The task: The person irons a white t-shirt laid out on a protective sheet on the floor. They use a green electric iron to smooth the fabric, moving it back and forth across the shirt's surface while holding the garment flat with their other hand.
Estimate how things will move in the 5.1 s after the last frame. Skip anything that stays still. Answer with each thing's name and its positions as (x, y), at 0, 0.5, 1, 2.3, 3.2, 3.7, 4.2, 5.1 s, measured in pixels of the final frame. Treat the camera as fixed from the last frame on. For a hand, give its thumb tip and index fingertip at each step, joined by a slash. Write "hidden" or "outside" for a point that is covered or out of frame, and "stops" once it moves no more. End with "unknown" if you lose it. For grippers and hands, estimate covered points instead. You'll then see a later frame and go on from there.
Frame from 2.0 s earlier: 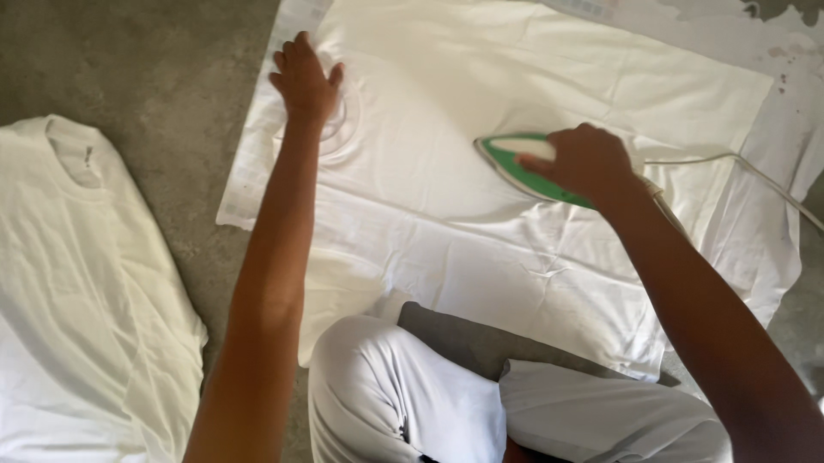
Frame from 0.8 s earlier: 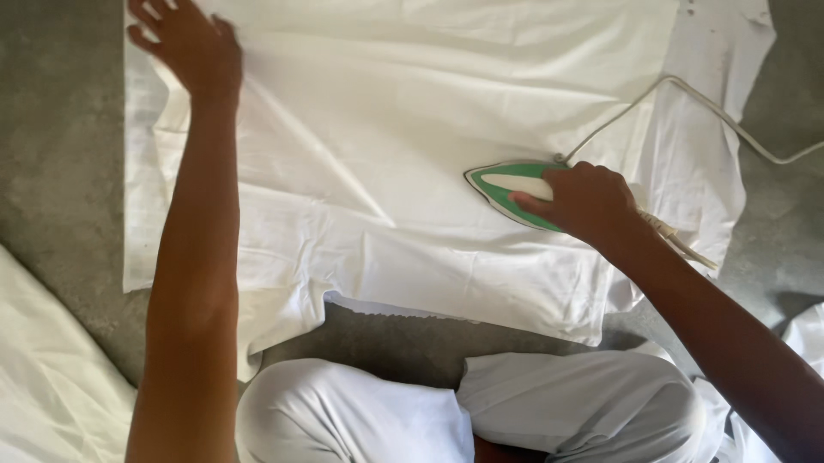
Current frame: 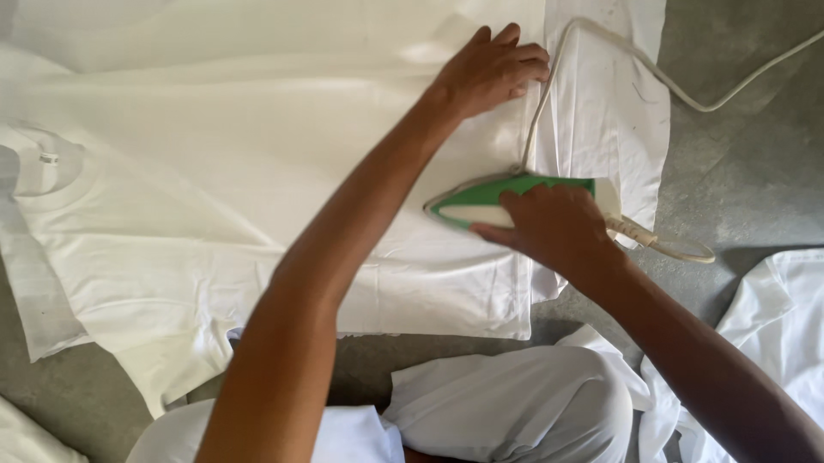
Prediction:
green and white electric iron: (518, 208) (528, 174) (468, 195) (346, 177) (196, 223) (130, 211) (113, 239) (348, 234)
white short-sleeved t-shirt: (290, 161) (291, 155) hidden (280, 180) (262, 183) stops
left hand: (521, 88)/(539, 75) (524, 38)/(533, 35) unknown
right hand: (475, 235)/(523, 222) (478, 212)/(533, 197) (432, 235)/(478, 217) (298, 187)/(357, 166) (144, 235)/(205, 193) (75, 230)/(142, 185) (53, 255)/(122, 209) (302, 249)/(359, 216)

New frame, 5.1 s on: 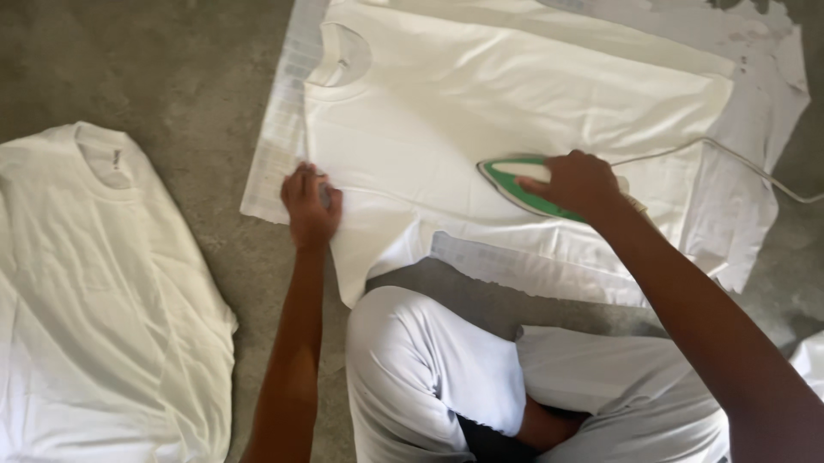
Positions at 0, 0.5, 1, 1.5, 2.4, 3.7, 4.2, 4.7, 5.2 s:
green and white electric iron: (541, 186) (556, 223) (598, 246) (637, 256) (619, 192) (486, 210) (477, 189) (515, 200) (548, 179)
left hand: (330, 185)/(325, 178) (329, 185)/(326, 181) (327, 186)/(325, 180) (332, 184)/(332, 173) (324, 182)/(330, 159) (325, 187)/(324, 164) (329, 182)/(308, 148) (331, 102)/(304, 91) (327, 7)/outside
right hand: (508, 184)/(544, 179) (531, 233)/(556, 226) (574, 261)/(597, 253) (613, 262)/(646, 267) (596, 189)/(620, 191) (458, 208)/(492, 201) (451, 191)/(483, 175) (487, 194)/(521, 196) (530, 158)/(565, 180)

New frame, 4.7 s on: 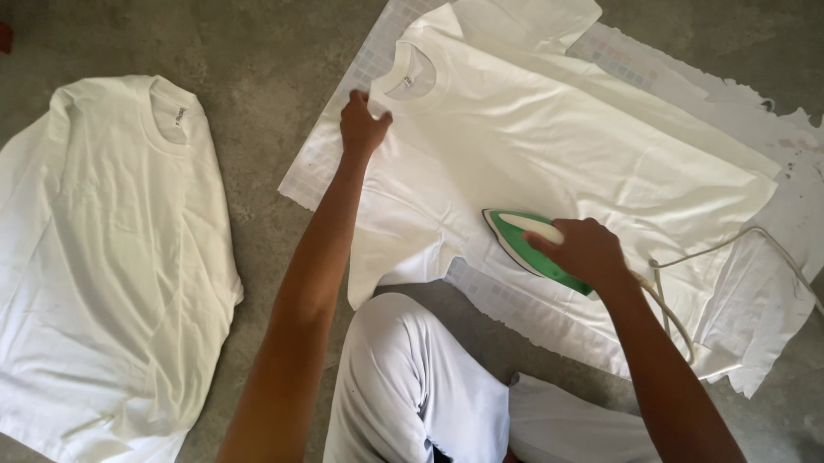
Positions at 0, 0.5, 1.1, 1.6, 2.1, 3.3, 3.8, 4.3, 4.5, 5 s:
green and white electric iron: (547, 248) (585, 236) (584, 242) (591, 275) (498, 222) (395, 181) (410, 216) (399, 229) (392, 230) (419, 233)
white short-sleeved t-shirt: (554, 174) (550, 166) (568, 156) (564, 171) (557, 162) (551, 166) (563, 177) stops
left hand: (391, 115)/(368, 100) (413, 30)/(405, 22) (444, 194)/(449, 170) (417, 256)/(428, 237) (385, 257)/(391, 235) (382, 256)/(366, 235) (351, 248)/(350, 231) (335, 214)/(338, 197) (328, 217)/(337, 198) (348, 221)/(337, 200)
right hand: (522, 236)/(553, 246) (572, 212)/(601, 241) (566, 231)/(596, 246) (571, 263)/(603, 273) (475, 206)/(513, 212) (369, 174)/(409, 167) (378, 208)/(422, 202) (370, 237)/(407, 222) (362, 240)/(398, 226) (385, 222)/(432, 222)

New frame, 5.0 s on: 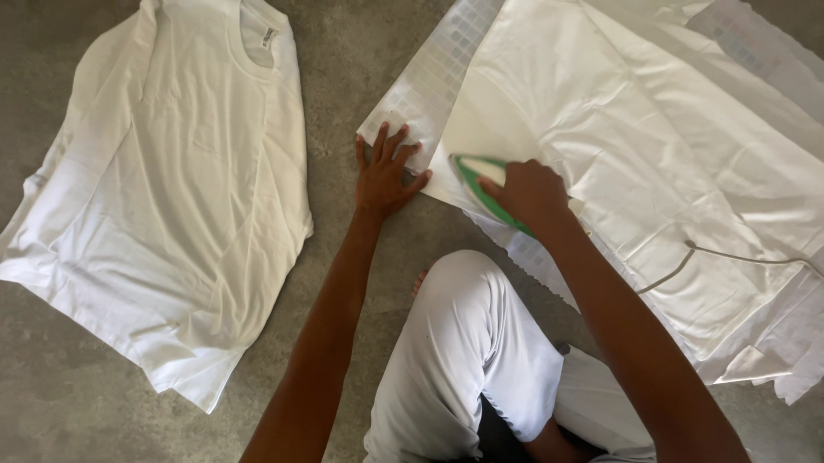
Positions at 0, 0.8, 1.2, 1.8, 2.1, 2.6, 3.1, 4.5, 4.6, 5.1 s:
green and white electric iron: (502, 193) (479, 149) (503, 154) (522, 213) (630, 251) (733, 293) (660, 258) (700, 285) (710, 281) (673, 274)
white short-sleeved t-shirt: (657, 161) (657, 161) (657, 161) (657, 161) (657, 161) (654, 151) (642, 152) (607, 159) (608, 159) (605, 169)
left hand: (427, 171)/(419, 148) (426, 174)/(418, 148) (425, 176)/(419, 148) (423, 175)/(421, 147) (423, 178)/(423, 141) (499, 192)/(512, 155) (478, 202)/(490, 161) (698, 371)/(709, 365) (704, 355)/(707, 352) (705, 387)/(705, 386)
right hand: (473, 176)/(514, 185) (455, 128)/(490, 134) (477, 137)/(508, 146) (497, 206)/(524, 211) (617, 229)/(636, 245) (712, 281)/(732, 293) (645, 248)/(669, 255) (685, 280)/(698, 278) (698, 281)/(712, 279) (651, 277)/(669, 273)

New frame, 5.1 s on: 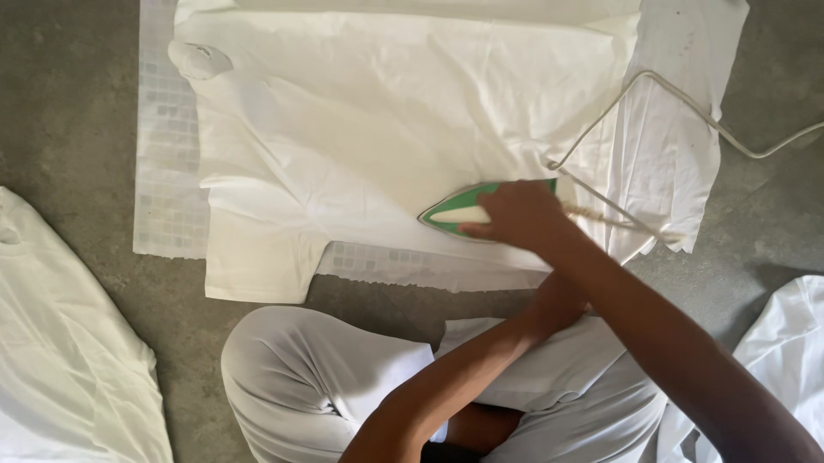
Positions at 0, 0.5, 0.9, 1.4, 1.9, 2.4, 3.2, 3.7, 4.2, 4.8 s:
green and white electric iron: (487, 211) (463, 197) (454, 187) (396, 151) (463, 213) (361, 160) (282, 168) (433, 139) (509, 218) (552, 239)
white short-sleeved t-shirt: (406, 135) (407, 135) (413, 139) (421, 122) (408, 136) (423, 133) (415, 132) (405, 133) (390, 130) (392, 133)
left hand: (596, 290)/(596, 288) (506, 288)/(511, 259) (506, 303)/(509, 270) (505, 308)/(513, 271) (429, 287)/(427, 268) (264, 225)/(240, 193) (266, 247)/(234, 216) (268, 248)/(234, 216) (268, 247)/(235, 215) (261, 232)/(232, 210)
right hand: (463, 230)/(490, 209) (429, 215)/(466, 191) (417, 198)/(452, 179) (359, 136)/(411, 150) (434, 219)/(470, 200) (322, 145)/(372, 139) (246, 179)/(284, 154) (399, 124)/(444, 119) (484, 231)/(512, 212) (526, 250)/(556, 236)

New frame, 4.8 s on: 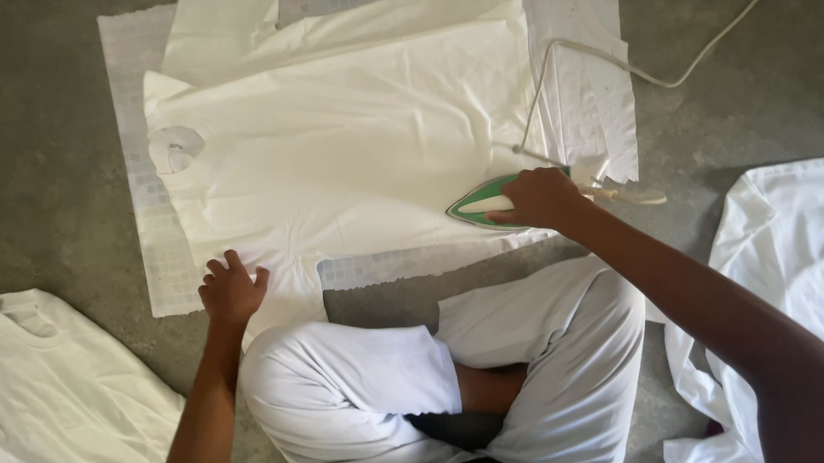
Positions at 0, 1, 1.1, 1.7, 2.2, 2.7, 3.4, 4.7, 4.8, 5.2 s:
green and white electric iron: (509, 202) (453, 93) (453, 89) (477, 38) (464, 26) (419, 42) (391, 76) (258, 98) (245, 104) (215, 93)
white short-sleeved t-shirt: (354, 154) (368, 155) (365, 157) (356, 148) (366, 156) (371, 145) (373, 144) (381, 142) (378, 147) (370, 147)
left hand: (259, 268)/(229, 256) (371, 35)/(369, 32) (380, 32)/(382, 18) outside outside (318, 34)/(322, 27) (303, 180)/(293, 145) (232, 217)/(228, 220) (230, 218)/(226, 220) (217, 221)/(214, 231)
right hand: (487, 218)/(513, 199) (431, 104)/(439, 92) (432, 100)/(461, 87) (450, 37)/(487, 32) (438, 27)/(471, 16) (396, 47)/(431, 34) (353, 77)/(391, 59) (228, 118)/(254, 83) (216, 118)/(238, 83) (180, 97)/(208, 67)

